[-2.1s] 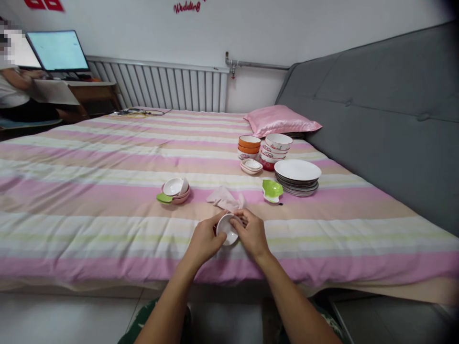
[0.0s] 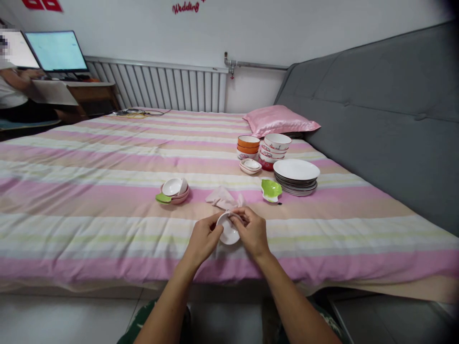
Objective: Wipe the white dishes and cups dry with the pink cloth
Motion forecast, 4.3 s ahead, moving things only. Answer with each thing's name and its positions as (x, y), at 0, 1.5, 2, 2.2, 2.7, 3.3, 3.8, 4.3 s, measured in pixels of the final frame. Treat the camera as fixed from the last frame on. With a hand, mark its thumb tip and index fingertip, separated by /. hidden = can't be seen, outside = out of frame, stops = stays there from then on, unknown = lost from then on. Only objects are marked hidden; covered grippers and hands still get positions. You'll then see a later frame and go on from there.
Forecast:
small white bowl: (229, 228) (232, 223) (227, 231) (228, 225) (235, 216) (230, 227) (232, 216) (233, 217)
left hand: (221, 227)/(233, 214) (225, 232)/(234, 209) (220, 231)/(233, 216) (225, 230)/(230, 211) (237, 225)/(233, 206) (225, 231)/(236, 214) (230, 224)/(225, 203) (231, 225)/(229, 205)
right hand: (233, 216)/(231, 213) (236, 213)/(237, 210) (232, 219)/(228, 218) (235, 213)/(234, 211) (239, 209)/(243, 209) (235, 216)/(233, 213) (238, 210)/(241, 208) (239, 210)/(244, 210)

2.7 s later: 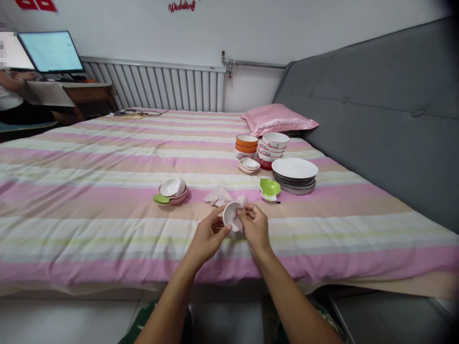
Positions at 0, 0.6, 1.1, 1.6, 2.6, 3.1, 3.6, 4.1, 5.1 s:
small white bowl: (233, 216) (228, 227) (230, 215) (231, 217) (229, 221) (224, 219) (228, 215) (227, 224) (230, 222)
left hand: (235, 225)/(231, 206) (223, 231)/(235, 213) (229, 224)/(223, 203) (229, 225)/(227, 205) (224, 228)/(227, 206) (221, 220)/(217, 209) (230, 223)/(222, 209) (221, 226)/(228, 210) (223, 228)/(226, 213)
right hand: (238, 209)/(242, 208) (233, 215)/(231, 213) (237, 209)/(239, 208) (237, 209)/(242, 210) (234, 212)/(235, 208) (233, 212)/(230, 208) (237, 210)/(238, 209) (236, 213)/(231, 208) (236, 213)/(234, 210)

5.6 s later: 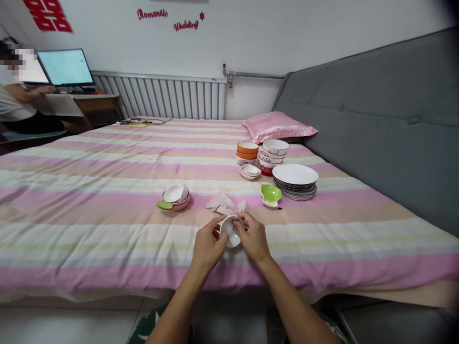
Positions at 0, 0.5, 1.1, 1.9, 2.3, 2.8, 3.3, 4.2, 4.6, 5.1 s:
small white bowl: (230, 231) (233, 222) (230, 238) (236, 220) (232, 229) (231, 226) (231, 225) (226, 223) (230, 219) (216, 228)
left hand: (224, 234)/(227, 218) (231, 229)/(230, 211) (222, 231)/(232, 219) (235, 230)/(231, 211) (224, 232)/(231, 215) (229, 230)/(229, 214) (230, 231)/(231, 215) (230, 222)/(225, 216) (228, 219)/(227, 214) (213, 215)/(223, 215)
right hand: (236, 221)/(232, 219) (239, 216)/(236, 216) (234, 226)/(226, 221) (241, 216)/(237, 216) (236, 220)/(231, 217) (236, 219)/(231, 216) (238, 217)/(234, 214) (233, 219)/(232, 211) (238, 217)/(237, 208) (217, 235)/(214, 217)

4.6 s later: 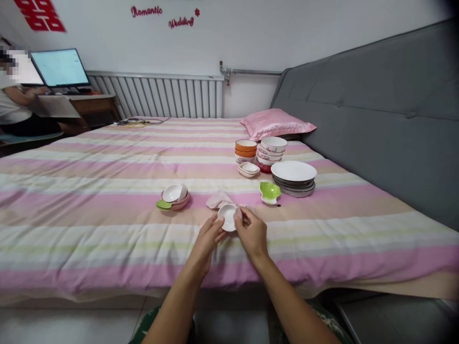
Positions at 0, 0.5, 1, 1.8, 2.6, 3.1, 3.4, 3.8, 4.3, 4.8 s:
small white bowl: (228, 217) (215, 227) (213, 230) (216, 224) (218, 227) (218, 228) (219, 229) (223, 233) (230, 242) (218, 236)
pink cloth: (222, 200) (230, 209) (228, 209) (225, 205) (227, 207) (225, 205) (228, 209) (233, 210) (236, 215) (230, 216)
left hand: (226, 217)/(225, 213) (211, 214)/(222, 214) (208, 213)/(221, 214) (208, 213)/(217, 208) (211, 213)/(226, 211) (211, 214)/(225, 211) (213, 215)/(227, 213) (220, 218)/(233, 219) (233, 225)/(238, 226) (216, 220)/(223, 218)
right hand: (236, 215)/(236, 206) (216, 234)/(212, 216) (218, 228)/(215, 216) (231, 217)/(229, 215) (238, 212)/(240, 205) (234, 213)/(230, 217) (241, 208)/(238, 207) (260, 200)/(261, 204) (266, 205)/(264, 208) (239, 224)/(234, 224)

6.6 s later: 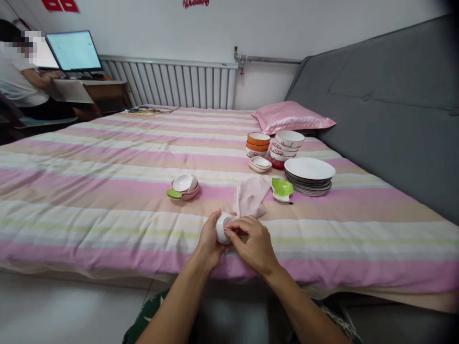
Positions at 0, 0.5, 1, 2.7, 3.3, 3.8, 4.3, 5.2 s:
small white bowl: (224, 228) (224, 227) (223, 225) (225, 224) (217, 219) (220, 222) hidden hidden
right hand: (228, 231)/(224, 230) (228, 231)/(223, 230) (231, 218)/(228, 219) (232, 219)/(228, 220) (225, 226)/(220, 228) (233, 221)/(228, 223) (233, 223)/(229, 225) (237, 219)/(234, 220)

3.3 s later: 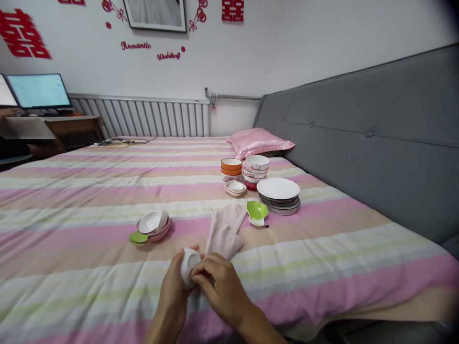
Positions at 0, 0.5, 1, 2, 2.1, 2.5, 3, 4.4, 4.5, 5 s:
small white bowl: (189, 267) (192, 271) hidden hidden (200, 274) (202, 272) (195, 273) (193, 275) (192, 275) (186, 271)
pink cloth: (225, 233) (224, 231) (221, 235) (220, 234) (220, 233) (220, 234) (217, 239) stops
right hand: (196, 277)/(189, 281) (205, 267)/(199, 271) (206, 269)/(200, 273) (209, 264)/(205, 267) (215, 258)/(213, 260) (215, 258)/(213, 257) (199, 283)/(188, 267) (197, 285)/(187, 259) (197, 285)/(189, 257) (194, 284)/(193, 253)

